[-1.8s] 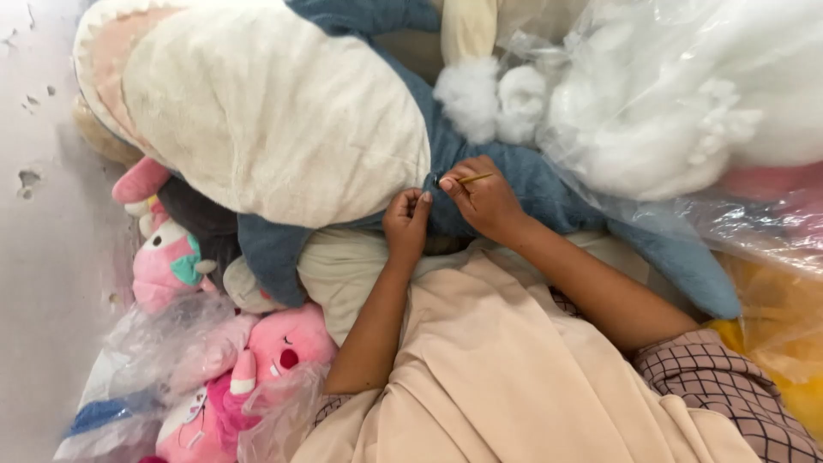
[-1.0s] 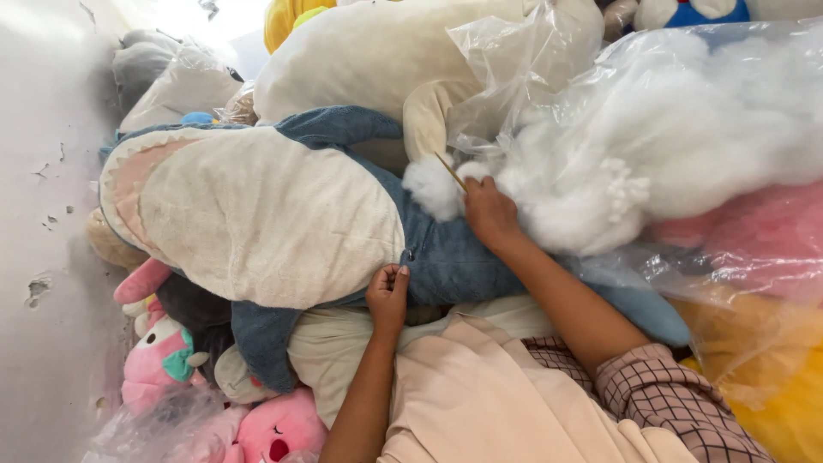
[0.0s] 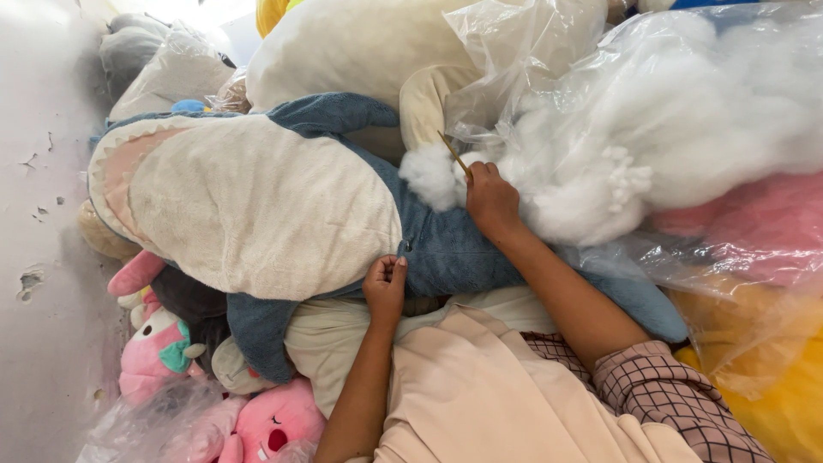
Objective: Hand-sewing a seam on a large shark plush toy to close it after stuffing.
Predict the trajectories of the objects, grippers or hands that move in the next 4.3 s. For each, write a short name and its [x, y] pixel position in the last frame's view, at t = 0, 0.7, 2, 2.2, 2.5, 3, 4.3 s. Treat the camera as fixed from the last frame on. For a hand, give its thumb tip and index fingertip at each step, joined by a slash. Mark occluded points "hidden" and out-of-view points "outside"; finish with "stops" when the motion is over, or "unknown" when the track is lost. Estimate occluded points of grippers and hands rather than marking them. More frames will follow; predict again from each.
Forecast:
thin wooden stick: [465, 170] [472, 177] [467, 184] [468, 185] [490, 196] [496, 200] [443, 215]
left hand: [402, 259]/[402, 263] [402, 260]/[399, 259] [459, 199]/[455, 181] [461, 194]/[463, 188] [463, 186]/[468, 180] [438, 217]/[437, 190] [399, 250]/[405, 253]
right hand: [469, 178]/[472, 175] [467, 182]/[471, 184] [468, 196]/[469, 195] [465, 194]/[466, 199] [473, 190]/[472, 195] [469, 191]/[471, 198] [429, 219]/[424, 230]

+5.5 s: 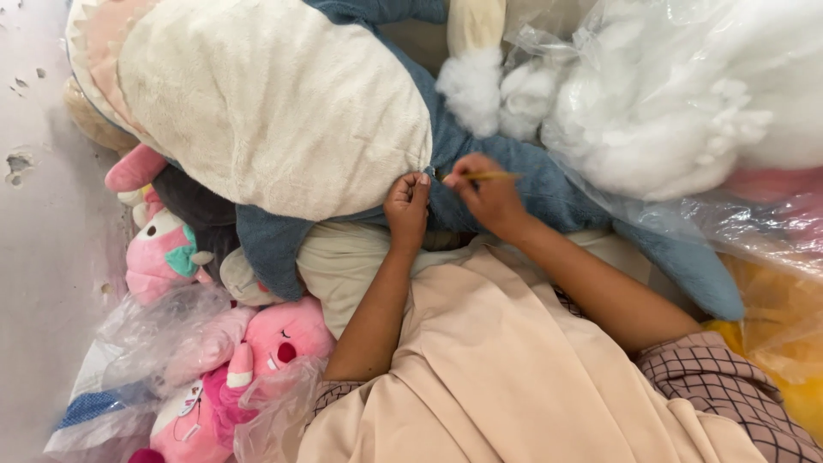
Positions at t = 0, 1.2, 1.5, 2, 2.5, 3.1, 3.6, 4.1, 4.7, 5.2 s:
thin wooden stick: [480, 176] [541, 75] [537, 76] [540, 85] [548, 96] [464, 144] [443, 162] [482, 118] [446, 174] [449, 173]
small white stuffing tuft: hidden hidden hidden [524, 91] [507, 110] [444, 166] hidden hidden hidden hidden
left hand: [423, 177]/[428, 180] [527, 108]/[534, 73] [518, 103]/[525, 88] [526, 97]/[528, 90] [520, 133]/[511, 95] [432, 168]/[430, 172] stops
right hand: [446, 179]/[455, 177] [536, 88]/[542, 86] [525, 108]/[536, 80] [531, 98]/[535, 100] [517, 105]/[522, 103] [462, 166]/[459, 151] [457, 180]/[440, 143] [475, 126]/[460, 124] [439, 175]/[438, 173] [449, 173]/[439, 168]

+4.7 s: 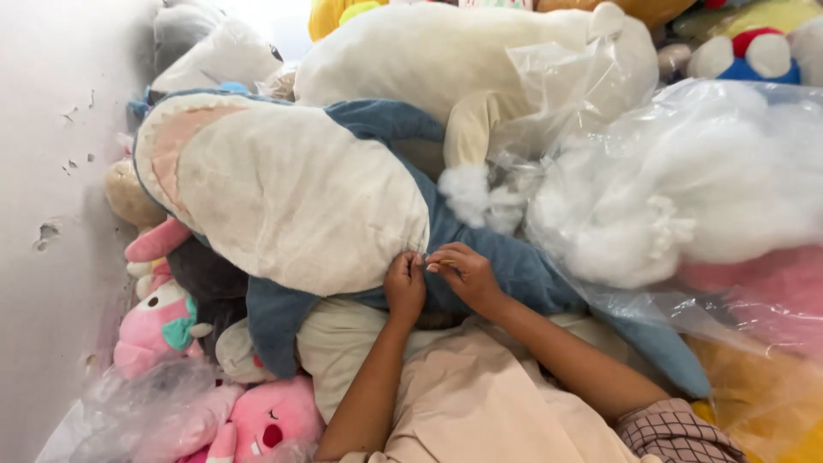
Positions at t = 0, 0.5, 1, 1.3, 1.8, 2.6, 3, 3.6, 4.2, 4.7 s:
thin wooden stick: [437, 262] [439, 262] [460, 253] [466, 245] [494, 216] [499, 220] [499, 221] [504, 214] [509, 217] [507, 228]
left hand: [419, 258]/[421, 261] [418, 256]/[422, 261] [417, 257]/[420, 262] [418, 257]/[420, 261] [416, 262]/[419, 265] [476, 222]/[475, 218] [476, 222]/[479, 222] [474, 221]/[474, 193] [488, 221]/[492, 222] [445, 250]/[429, 237]
right hand: [431, 263]/[430, 261] [439, 262]/[432, 257] [447, 254]/[440, 252] [452, 248]/[445, 248] [484, 227]/[489, 220] [491, 227]/[487, 221] [483, 227]/[484, 223] [493, 219]/[494, 217] [495, 223]/[496, 225] [483, 230]/[488, 222]

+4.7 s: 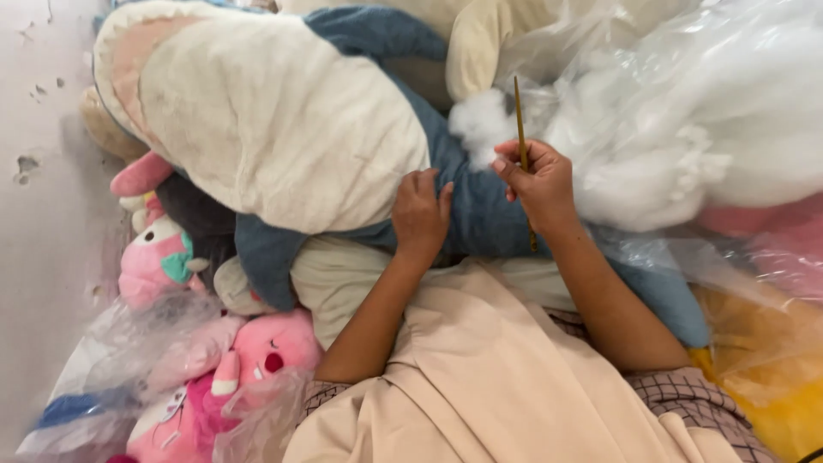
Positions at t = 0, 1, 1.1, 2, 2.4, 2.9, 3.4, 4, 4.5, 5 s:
thin wooden stick: [523, 159] [447, 193] [450, 187] [515, 165] [469, 195] [483, 183] [474, 194] [465, 206] [517, 163] [519, 174]
left hand: [454, 185]/[436, 171] [427, 198]/[433, 200] [427, 197]/[433, 200] [425, 197]/[430, 199] [424, 197]/[430, 200] [426, 198]/[431, 200] [425, 198]/[430, 200] [426, 200]/[430, 201] [426, 202]/[428, 201] [476, 180]/[471, 167]
right hand: [495, 162]/[501, 153] [450, 213]/[444, 174] [453, 209]/[445, 170] [504, 157]/[479, 159] [449, 195]/[445, 192] [463, 181]/[462, 188] [453, 192]/[448, 194] [446, 200]/[439, 204] [501, 161]/[507, 150] [490, 169]/[503, 161]

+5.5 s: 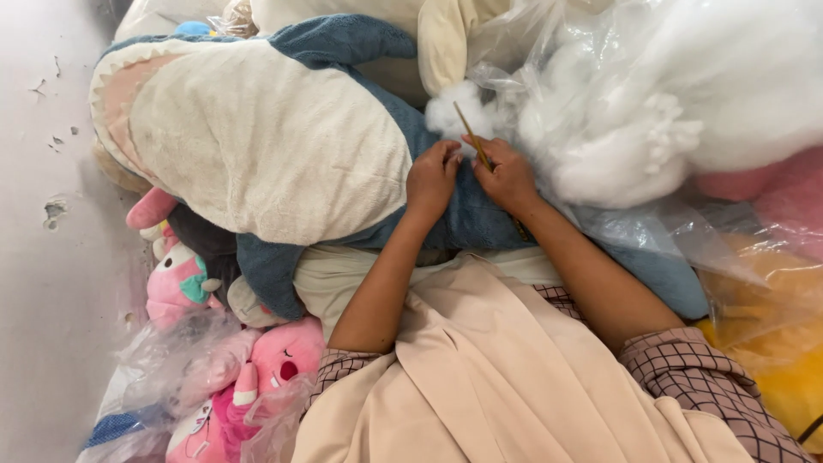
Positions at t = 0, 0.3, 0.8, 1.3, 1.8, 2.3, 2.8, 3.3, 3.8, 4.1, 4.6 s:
thin wooden stick: [486, 162] [482, 166] [491, 171] [490, 166] [472, 171] [461, 177] [457, 184] [446, 200] [477, 120] [479, 147] [507, 151]
small white stuffing tuft: [465, 152] [452, 162] [423, 189] [425, 189] [427, 190] [427, 195] hidden hidden hidden hidden hidden
left hand: [459, 159]/[458, 150] [451, 163]/[454, 164] [425, 188]/[426, 185] [426, 198]/[411, 189] [420, 204]/[413, 207] [418, 202]/[416, 207] [417, 202]/[416, 208] [417, 203]/[417, 209] [419, 208]/[416, 210] [431, 183]/[423, 182] [480, 160]/[485, 154]
right hand: [473, 163]/[466, 141] [464, 165]/[469, 166] [475, 160]/[478, 161] [472, 155]/[470, 157] [461, 166]/[461, 168] [450, 174]/[448, 177] [447, 185]/[447, 185] [434, 204]/[437, 200] [474, 138]/[472, 130] [478, 154]/[480, 153] [488, 155]/[490, 155]

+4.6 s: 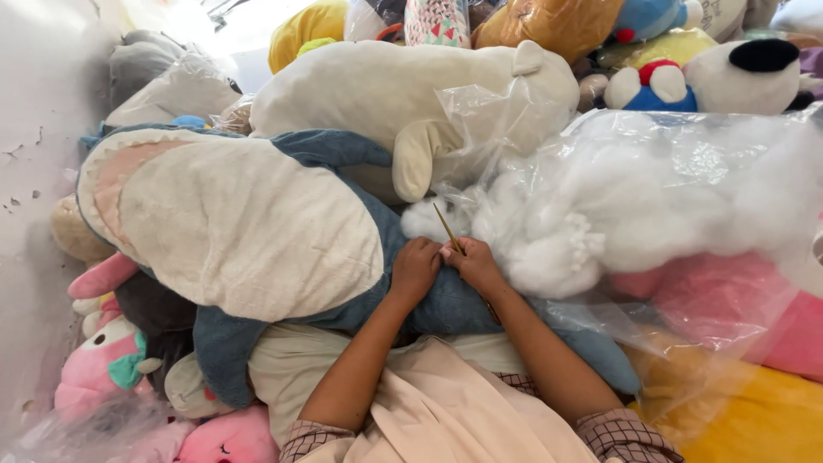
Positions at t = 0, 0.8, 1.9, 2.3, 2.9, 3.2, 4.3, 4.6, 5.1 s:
thin wooden stick: [459, 250] [458, 255] [457, 264] [450, 267] [466, 258] [433, 276] [427, 275] [426, 279] [461, 239]
small white stuffing tuft: hidden [437, 258] [387, 273] [392, 277] [392, 277] [386, 278] hidden hidden hidden
left hand: [438, 255]/[441, 250] [446, 268]/[440, 240] [395, 273]/[386, 272] [399, 284]/[384, 265] [387, 286]/[382, 288] [388, 285]/[382, 286] [383, 280]/[380, 274] stops
right hand: [444, 251]/[445, 252] [442, 258]/[442, 252] [444, 268]/[443, 265] [440, 267]/[436, 266] [460, 252]/[446, 256] [418, 275]/[413, 277] [417, 274]/[410, 277] [416, 281]/[407, 274] [459, 231]/[450, 235]

